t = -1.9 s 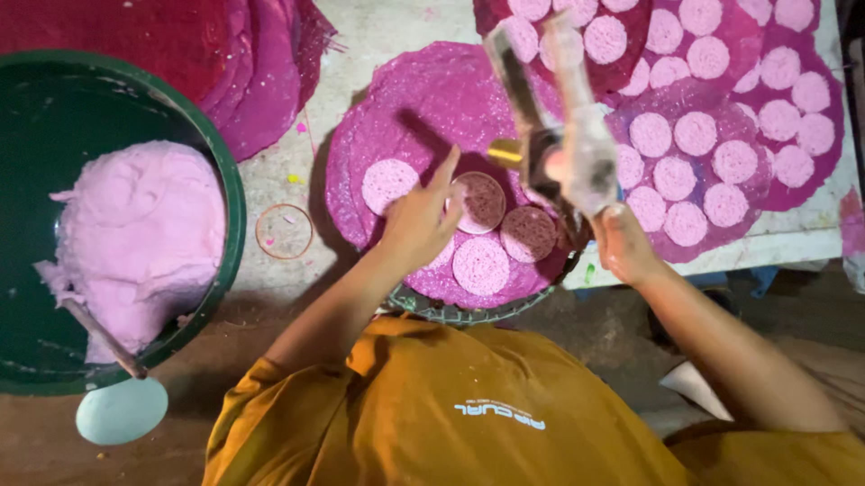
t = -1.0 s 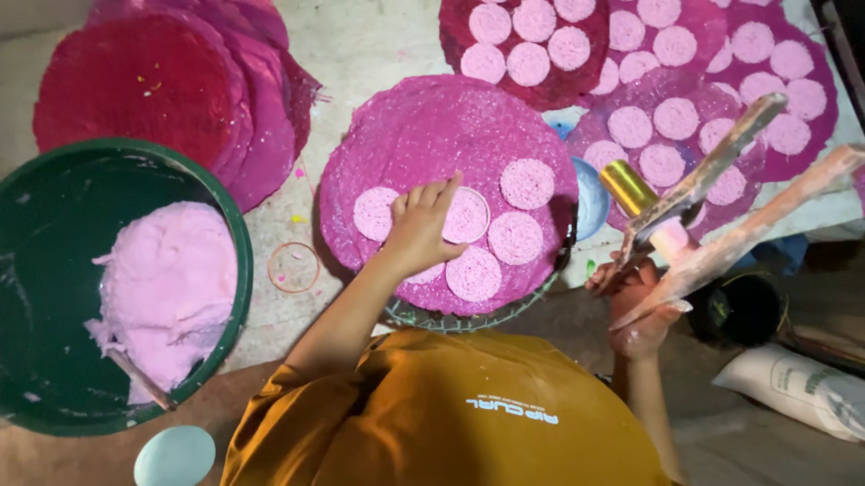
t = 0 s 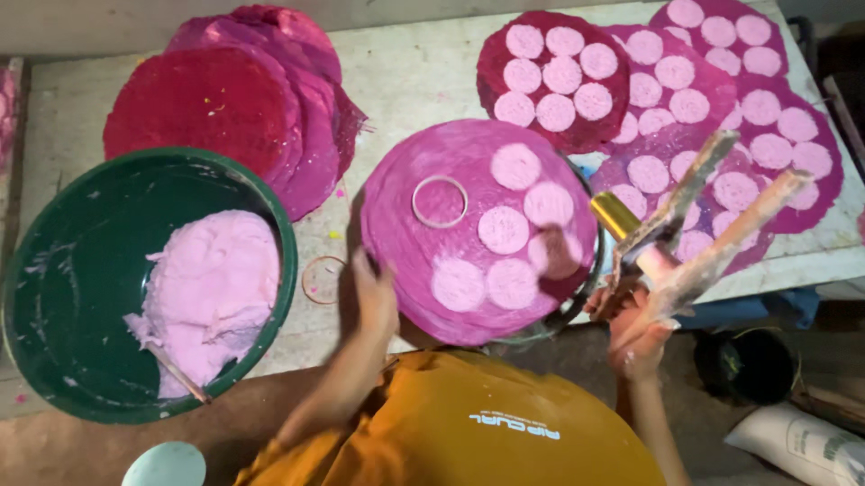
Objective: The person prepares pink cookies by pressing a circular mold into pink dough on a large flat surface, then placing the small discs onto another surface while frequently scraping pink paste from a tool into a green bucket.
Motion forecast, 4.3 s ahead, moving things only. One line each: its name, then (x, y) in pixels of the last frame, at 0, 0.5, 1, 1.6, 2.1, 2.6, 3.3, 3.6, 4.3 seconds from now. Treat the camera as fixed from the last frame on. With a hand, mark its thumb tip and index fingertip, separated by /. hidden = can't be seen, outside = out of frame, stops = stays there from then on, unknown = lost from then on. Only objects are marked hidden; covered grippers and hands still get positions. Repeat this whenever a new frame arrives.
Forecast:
pale pink ring mold: (439, 201) (437, 238) (436, 205) (416, 208) (416, 208) (416, 208) (416, 208) (416, 208) (438, 208)
dough press body with brass barrel: (635, 240) (592, 239) (606, 249) (457, 252) (415, 201) (421, 182) (426, 181) (424, 179) (567, 211)
wooden-handled press plunger: (692, 275) (653, 272) (660, 289) (494, 216) (430, 173) (440, 161) (448, 157) (442, 160) (614, 216)
round magenta mat stack on turntable: (478, 229) (453, 222) stops
left hand: (392, 258)/(362, 239) (413, 227)/(408, 220) (413, 196)/(404, 194) (340, 138)/(407, 111) (301, 128)/(326, 131) (328, 117)/(344, 121) (336, 113)/(352, 118) (334, 108)/(351, 111) (454, 244)/(416, 174)
right hand: (674, 334)/(617, 287) (640, 332)/(585, 281) (637, 350)/(586, 292) (546, 232)/(513, 271) (460, 181)/(484, 231) (464, 171)/(498, 203) (472, 169)/(501, 205) (467, 175)/(486, 191) (632, 271)/(573, 254)

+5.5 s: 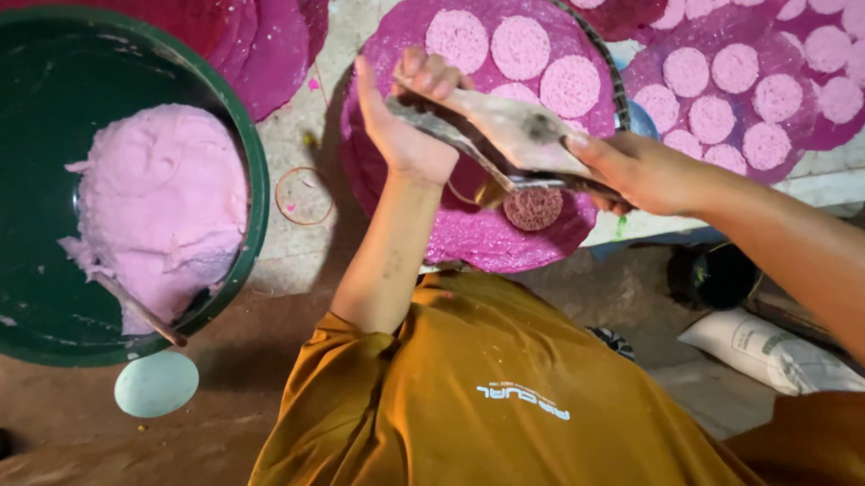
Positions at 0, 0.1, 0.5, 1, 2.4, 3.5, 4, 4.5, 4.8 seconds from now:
dough press body with brass barrel: (501, 169) (488, 162) (490, 169) (470, 160) outside outside outside outside outside
wooden-handled press plunger: (532, 132) (512, 129) (507, 140) (484, 135) (88, 297) outside outside outside outside
wooden dough spatula: (141, 309) (141, 309) (141, 309) (141, 309) hidden (5, 219) (56, 272) outside outside
left hand: (355, 60)/(408, 76) (337, 65)/(387, 80) (357, 91)/(394, 107) (322, 81)/(367, 96) outside outside outside outside (12, 300)/outside
right hand: (579, 143)/(604, 204) (557, 137)/(580, 182) (545, 148)/(575, 185) (524, 148)/(536, 167) (60, 201)/(55, 197) (62, 218)/(75, 201) (118, 291)/(89, 263) outside/(5, 230) outside

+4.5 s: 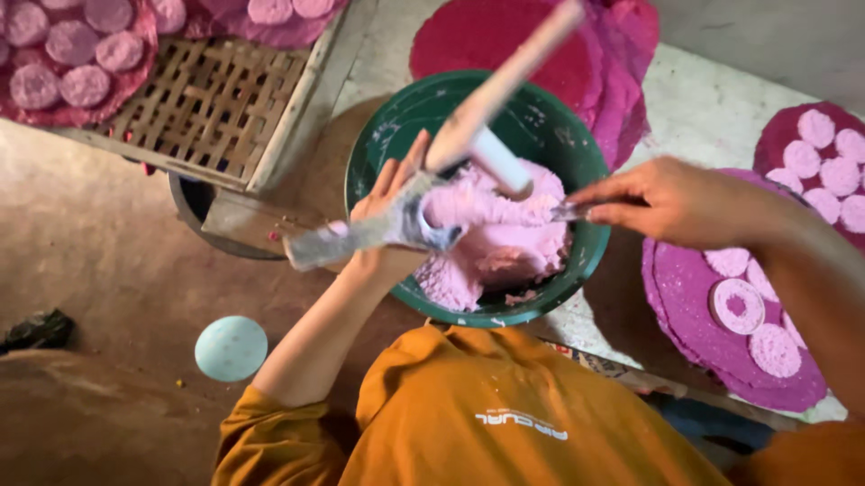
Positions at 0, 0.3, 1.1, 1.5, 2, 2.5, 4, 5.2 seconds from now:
pale pink ring mold: (737, 306) (737, 306) (737, 306) (737, 306) (737, 306) (737, 306) (737, 306) (721, 322)
dough press body with brass barrel: (416, 219) (446, 232) (393, 185) (393, 159) (353, 127) (667, 312) (755, 311) (859, 317)
wooden-handled press plunger: (466, 128) (502, 176) (418, 107) (388, 54) (384, 44) outside (796, 302) outside
wooden dough spatula: (557, 213) (597, 239) (529, 175) (498, 189) (510, 276) (469, 280) stops
left hand: (450, 221)/(438, 174) (485, 242)/(473, 190) (426, 184)/(387, 128) (425, 160)/(367, 100) (398, 149)/(392, 122) (694, 342)/(701, 305) (710, 196)/(727, 213) (702, 352)/(745, 287)
right hand: (587, 223)/(562, 209) (526, 246)/(512, 228) (582, 218)/(560, 178) (524, 230)/(506, 200) (517, 277)/(492, 246) outside (826, 338)/(799, 388) outside/(836, 360)

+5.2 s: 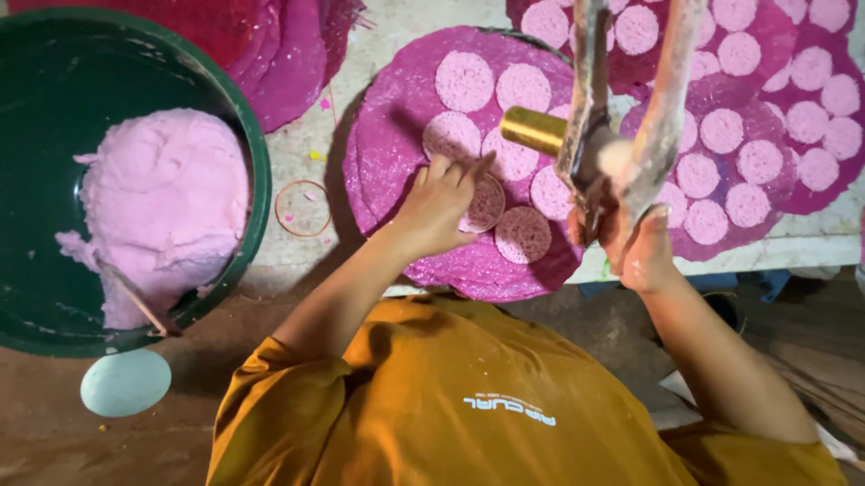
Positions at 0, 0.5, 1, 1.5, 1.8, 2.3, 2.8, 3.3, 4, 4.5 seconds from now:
pale pink ring mold: (477, 201) (474, 194) (414, 194) (409, 193) (409, 193) (409, 193) (409, 193) (409, 193) (396, 143) (398, 143)
dough press body with brass barrel: (578, 146) (581, 162) (549, 155) (429, 184) (409, 190) (398, 169) (418, 164) (397, 159) (618, 183) (602, 195)
wooden-handled press plunger: (646, 165) (650, 186) (613, 169) (460, 135) (428, 151) (419, 141) (439, 133) (439, 143) (669, 192) (647, 199)
left hand: (474, 239)/(486, 151) (477, 234)/(473, 138) (428, 225)/(392, 126) (274, 83)/(315, 90) (260, 112)/(294, 121) (261, 87)/(293, 101) (292, 83)/(316, 96) (249, 86)/(295, 67) (409, 186)/(370, 97) (441, 201)/(412, 102)
right hand: (673, 214)/(584, 198) (678, 239)/(587, 203) (640, 212)/(562, 195) (506, 146)/(525, 207) (469, 165)/(487, 209) (455, 158)/(460, 162) (475, 147)/(497, 177) (478, 159)/(480, 177) (671, 245)/(609, 219) (634, 270)/(603, 247)

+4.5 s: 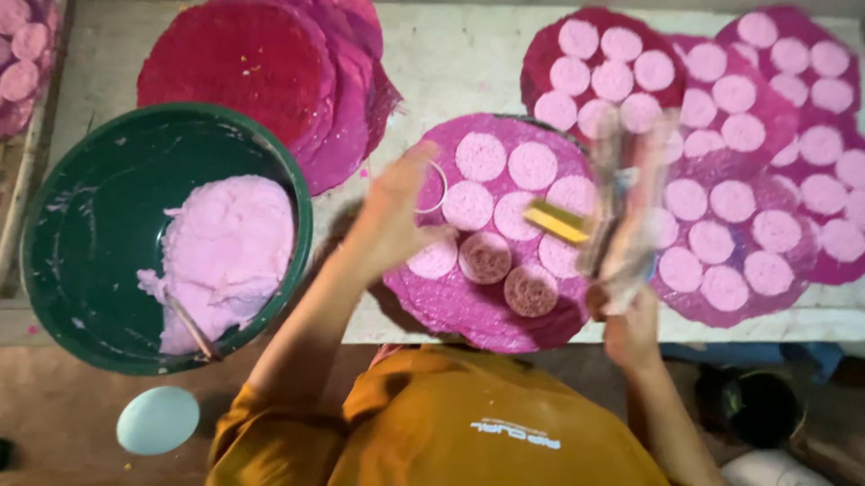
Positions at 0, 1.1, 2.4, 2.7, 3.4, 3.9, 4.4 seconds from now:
pale pink ring mold: (422, 186) (350, 167) stops
dough press body with brass barrel: (595, 232) (20, 353) outside (12, 250) (65, 261) (26, 267) outside
wooden-handled press plunger: (635, 236) (160, 258) outside outside (67, 178) (27, 172) outside
wooden dough spatula: (189, 325) hidden (194, 211) (106, 218) (68, 223) (88, 206) (37, 192)
left hand: (451, 229)/(430, 145) outside/(50, 344) outside (31, 242)/outside (106, 263)/(60, 215) (59, 255)/outside outside
right hand: (623, 298)/(599, 282) (165, 168)/(150, 174) (164, 261)/(174, 257) (108, 236)/(118, 226) (75, 241)/(55, 239) (83, 244)/(76, 230) (36, 205)/(35, 197)

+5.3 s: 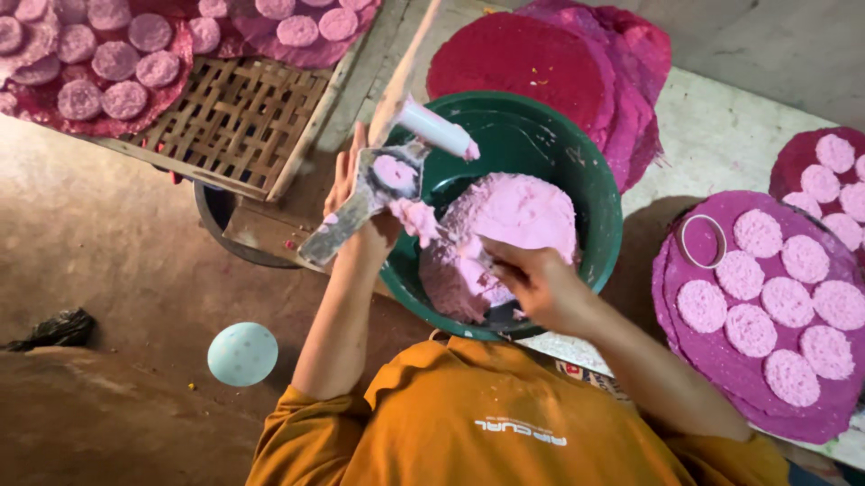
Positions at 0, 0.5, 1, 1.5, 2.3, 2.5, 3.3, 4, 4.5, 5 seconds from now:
dough press body with brass barrel: (389, 175) (358, 155) (566, 281) (654, 358) (815, 323) (764, 322) (718, 291) (701, 273) (709, 277) (709, 270)
wooden-handled press plunger: (403, 111) (382, 88) (839, 265) (781, 380) outside (843, 340) (767, 275) (739, 268) (756, 270) (754, 273)
wooden dough spatula: (480, 257) (488, 263) (463, 263) (439, 263) stops
round magenta mat stack on turntable: (766, 313) (766, 313) (766, 313) (766, 313) (685, 311) (733, 318) stops
left hand: (410, 188)/(358, 122) (391, 161)/(369, 128) (607, 326)/(613, 274) (720, 391)/(712, 375) (593, 278)/(577, 254) (638, 309)/(607, 269) (650, 193)/(680, 185) (644, 175)/(671, 180) (662, 181)/(692, 187) (677, 173)/(714, 188)
right hand: (500, 271)/(486, 243) (512, 278)/(498, 254) (714, 316)/(753, 262) (766, 398)/(795, 341) outside/(800, 368) outside/(775, 360) (808, 303)/(747, 340) (765, 294)/(743, 326) (779, 295)/(757, 335) (772, 298)/(746, 327)

